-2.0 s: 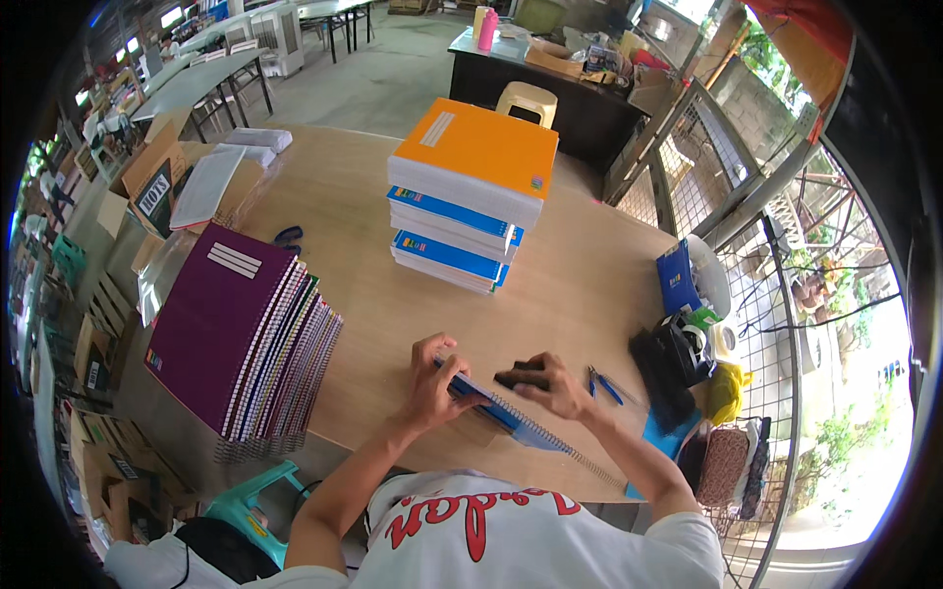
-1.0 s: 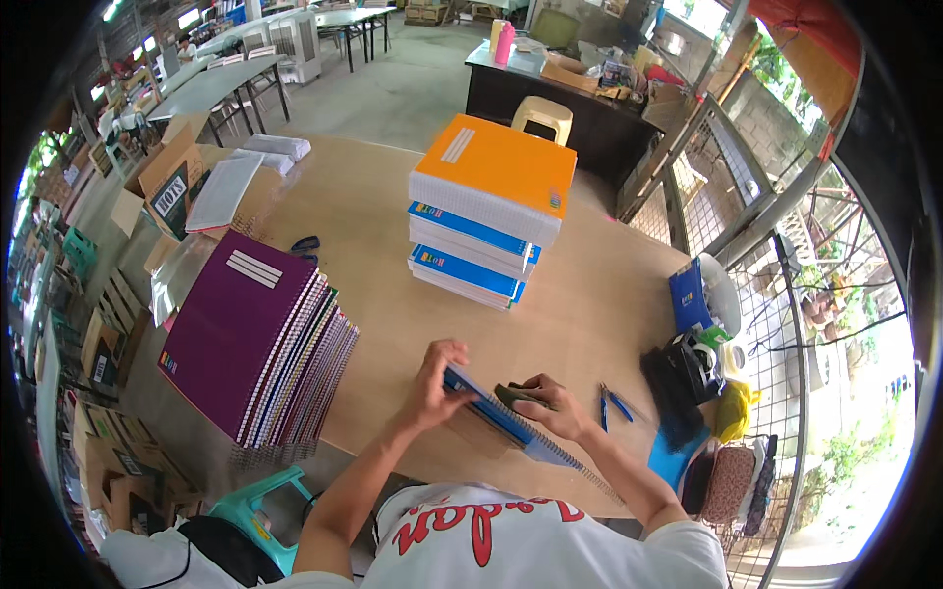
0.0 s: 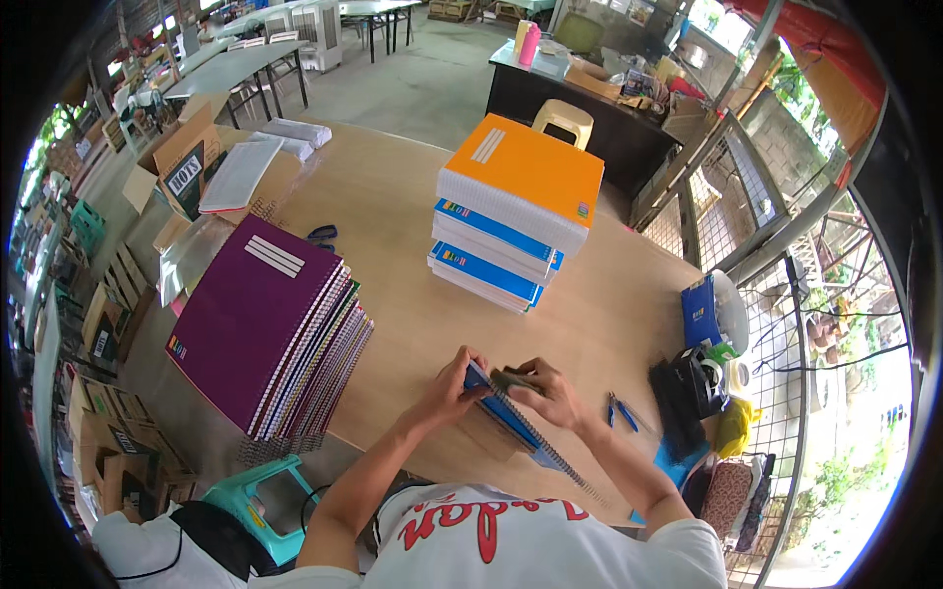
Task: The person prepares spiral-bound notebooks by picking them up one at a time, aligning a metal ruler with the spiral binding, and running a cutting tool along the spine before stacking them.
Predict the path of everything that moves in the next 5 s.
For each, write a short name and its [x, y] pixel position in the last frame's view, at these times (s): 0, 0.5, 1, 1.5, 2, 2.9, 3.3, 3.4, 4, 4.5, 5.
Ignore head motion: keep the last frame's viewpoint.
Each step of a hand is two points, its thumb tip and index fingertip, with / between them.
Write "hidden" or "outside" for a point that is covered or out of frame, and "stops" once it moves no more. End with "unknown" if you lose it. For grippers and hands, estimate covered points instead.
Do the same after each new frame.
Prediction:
blue spiral notebook: [510, 415] [502, 409] [512, 419] [521, 428] [525, 420] [538, 420] [525, 345] [389, 269] [254, 308] [242, 316] [242, 316]
orange notebook: [523, 169] [523, 169] [523, 169] [523, 169] [523, 169] [523, 169] [523, 169] [523, 169] [523, 169] [523, 169] [544, 134]
dark curved rubber pad: [511, 380] [498, 368] [512, 364] [505, 360] stops
blue-handled pliers: [619, 409] [619, 409] [619, 409] [608, 411] [536, 368] [575, 342] [577, 396] [587, 402] stops
slotted wooden stand: [497, 434] [497, 434] [497, 434] [497, 434] [497, 434] [497, 434] [497, 434] [497, 434] [488, 413] [484, 387] [504, 398]
left hand: [488, 388]/[477, 365] [472, 374]/[464, 353] [482, 388]/[476, 367] [480, 377]/[473, 367] [485, 374]/[488, 352] [509, 376]/[508, 345] [430, 309]/[457, 267] [234, 217]/[247, 174] [190, 280]/[190, 260] [459, 145]/[436, 139] [477, 126]/[468, 110]
right hand: [516, 389]/[506, 375] [497, 381]/[494, 367] [516, 381]/[522, 355] [602, 422]/[621, 407] [545, 372]/[548, 341] [570, 363]/[571, 340] [577, 403]/[591, 383] [583, 398]/[599, 377] [520, 429]/[519, 396] [522, 403]/[516, 378] [590, 325]/[623, 295]

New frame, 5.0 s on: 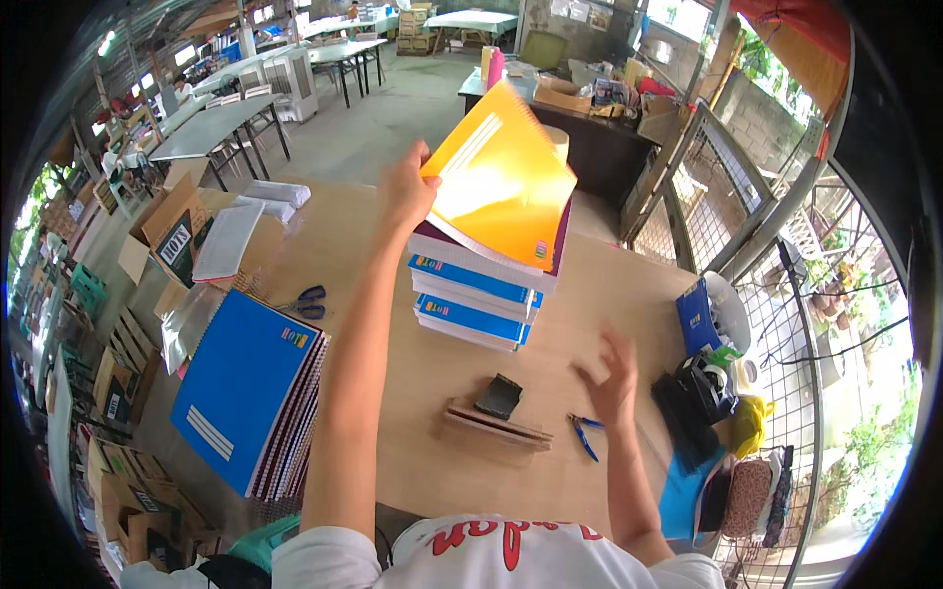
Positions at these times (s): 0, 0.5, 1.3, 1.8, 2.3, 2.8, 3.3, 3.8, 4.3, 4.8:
orange notebook: [498, 177] [453, 379] [496, 423] [499, 430] [497, 439] [498, 437] [489, 433] [480, 428] [481, 421] [493, 419]
dark curved rubber pad: [498, 396] [498, 396] [498, 396] [498, 396] [498, 396] [498, 396] [498, 396] [498, 396] [516, 390] [623, 444]
black spiral coil: hidden hidden hidden hidden [606, 462] [617, 460] [617, 467] [602, 459] [607, 475] [612, 490]
left hand: [430, 180]/[419, 165] [402, 383]/[394, 357] [448, 436]/[433, 402] [562, 440]/[574, 427] [558, 471]/[565, 466] [563, 467]/[567, 464] [572, 459]/[573, 454] [583, 468]/[585, 456] [579, 470]/[581, 461] [592, 473]/[587, 465]
right hand: [571, 361]/[601, 325] [512, 398]/[512, 391] [530, 455]/[538, 429] [626, 422]/[635, 411] [600, 463]/[592, 458] [587, 473]/[584, 466] [582, 466]/[590, 449] [584, 419]/[584, 392] [517, 410]/[507, 394] [627, 432]/[614, 426]

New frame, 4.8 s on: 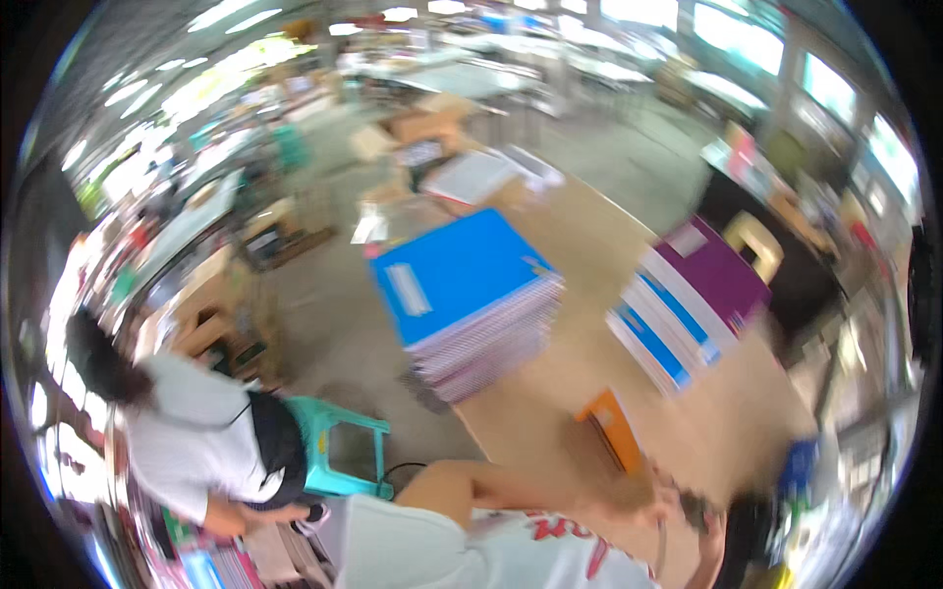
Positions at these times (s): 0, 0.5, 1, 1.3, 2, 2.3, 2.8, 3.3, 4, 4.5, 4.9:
orange notebook: [616, 431] [626, 434] [624, 429] [626, 430] [645, 461] [649, 459] [631, 450] [636, 452] [632, 448] [623, 436] [631, 438]
dark curved rubber pad: [695, 511] [674, 503] [673, 491] [662, 485] [666, 453] [670, 454] [655, 455] [659, 445] [630, 416] [619, 400] [635, 419]
blue-handled pliers: [674, 488] [674, 488] [674, 488] [674, 488] [674, 488] [674, 488] [674, 488] [674, 488] [674, 488] [674, 488] [665, 469]
black spiral coil: [662, 545] [671, 530] [677, 518] [674, 512] [669, 482] [671, 475] [651, 473] [662, 480] [646, 460] [639, 450] [643, 438]
left hand: [658, 520]/[660, 511] [645, 504]/[648, 494] [641, 502]/[666, 474] [647, 499]/[669, 468] [629, 461]/[644, 437] [632, 438]/[635, 402] [619, 434]/[602, 385] [617, 439]/[602, 391] [618, 434]/[607, 394] [599, 407]/[599, 385] [604, 412]/[603, 398]
right hand: [702, 507]/[694, 498] [677, 510]/[668, 496] [664, 502]/[658, 487] [662, 493]/[657, 479] [667, 460]/[657, 450] [672, 455]/[656, 446] [664, 454]/[649, 445] [664, 441]/[647, 435] [640, 411]/[633, 407] [624, 403]/[621, 397] [647, 475]/[677, 454]

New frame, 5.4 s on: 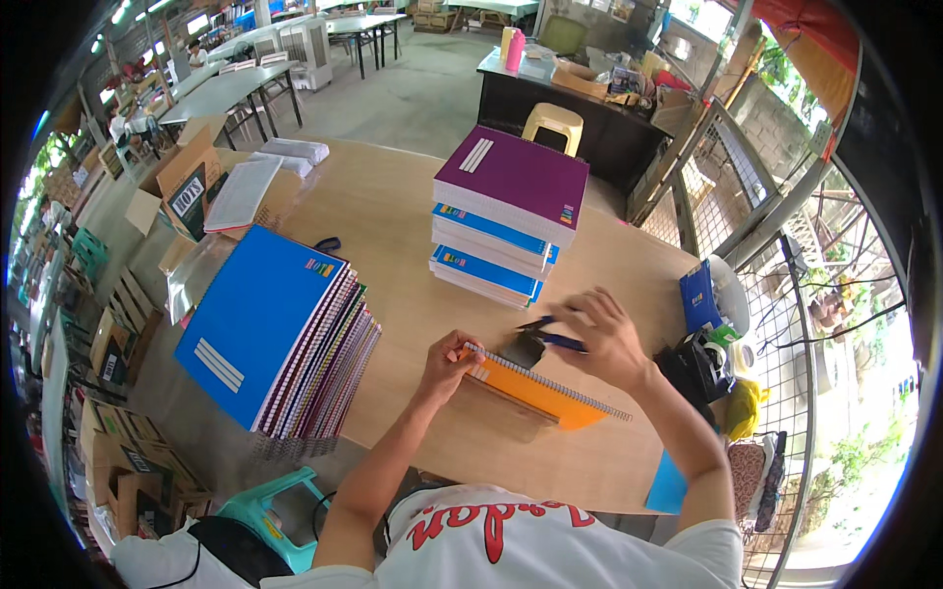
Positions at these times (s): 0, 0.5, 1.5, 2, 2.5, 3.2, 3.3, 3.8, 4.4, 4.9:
orange notebook: [536, 392] [535, 393] [204, 315] [267, 333] [258, 323] stops
purple notebook: [513, 177] [513, 177] [513, 177] [513, 177] [513, 177] [513, 177] [513, 177] [507, 151] [461, 344] [506, 384]
blue-handled pliers: [550, 333] [488, 312] [700, 338] [615, 404] stops
slotted wooden stand: [510, 414] [510, 414] [510, 414] [510, 414] [510, 414] [511, 389] [496, 392] [524, 387] stops
black spiral coil: [554, 386] [551, 385] [258, 339] [305, 348] stops
left hand: [484, 357]/[477, 347] [488, 354]/[482, 347] [343, 96]/[343, 90] [344, 257]/[340, 258] [220, 259]/[216, 242] [476, 234]/[455, 185] [449, 146]/[425, 142] [460, 150]/[448, 136] [414, 345]/[407, 330] [450, 383]/[451, 352]
right hand: [559, 344]/[558, 315] [503, 336]/[493, 332] [688, 337]/[699, 316] [610, 410]/[622, 394] [565, 429]/[584, 397] [547, 414]/[545, 391] [540, 412]/[537, 389] [565, 396]/[579, 361] [520, 357]/[521, 351] [543, 404]/[547, 389]

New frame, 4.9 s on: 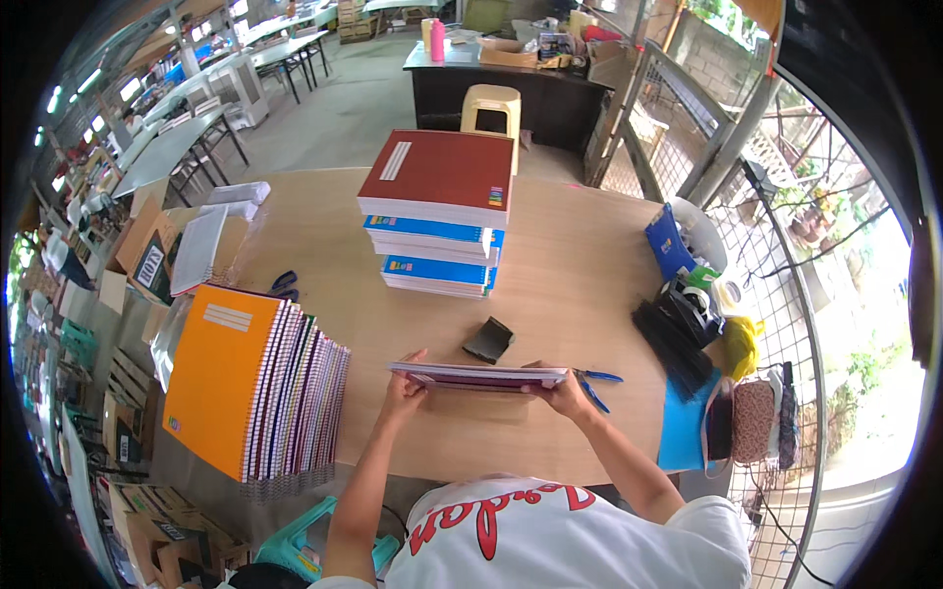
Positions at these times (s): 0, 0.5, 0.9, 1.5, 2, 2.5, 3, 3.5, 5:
purple notebook: [476, 377] [471, 382] [476, 381] [478, 383] [473, 386] [471, 400] [474, 387] [468, 382] [467, 384]
black spiral coil: hidden hidden hidden [665, 343] [639, 369] [626, 396] [601, 405] [620, 388] [590, 395]
left hand: [424, 389]/[415, 358] [535, 414]/[529, 371] [542, 394]/[550, 378] [547, 396]/[548, 390] [544, 404]/[547, 398] [540, 427]/[544, 421] [548, 404]/[548, 401] [550, 394]/[549, 389] [564, 399]/[559, 390]
right hand: [516, 389]/[517, 373] [515, 407]/[513, 385] [647, 341]/[650, 337] [645, 346]/[649, 343] [609, 368]/[608, 346] [575, 416]/[564, 408] [569, 412]/[561, 398] [572, 397]/[571, 387] [560, 363]/[563, 318]

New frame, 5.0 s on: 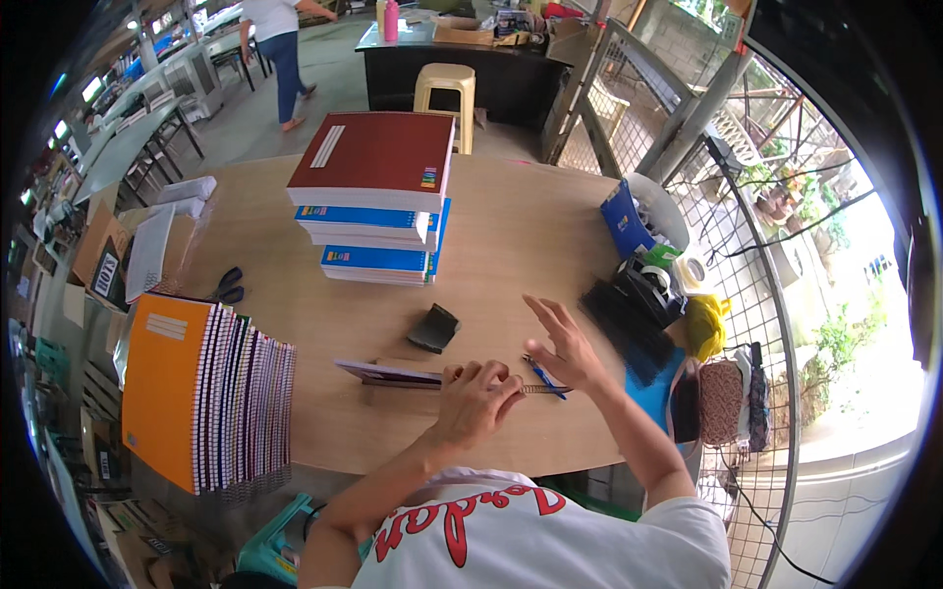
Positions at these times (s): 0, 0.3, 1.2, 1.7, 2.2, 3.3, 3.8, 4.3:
purple notebook: [415, 377] [415, 379] [406, 377] [404, 376] [403, 376] [441, 380] [422, 380] [429, 379]
dark curved rubber pad: [433, 328] [428, 330] [523, 366] [529, 368] [507, 370] [470, 352] [458, 351] [439, 362]
black spiral coil: [545, 390] [554, 411] [539, 392] [539, 392] [540, 399] [499, 383] [499, 388] [496, 391]
left hand: [518, 394]/[512, 385] [522, 412]/[513, 402] [497, 395]/[485, 386] [496, 396]/[489, 361] [501, 396]/[488, 353] [455, 386]/[437, 361] [424, 382]/[375, 358] [426, 381]/[375, 358]
right hand: [514, 355]/[516, 307] [432, 354]/[436, 315] [536, 381]/[516, 367] [532, 376]/[510, 366] [524, 372]/[509, 357] [486, 369]/[470, 351] [463, 368]/[445, 352] [449, 364]/[431, 348]

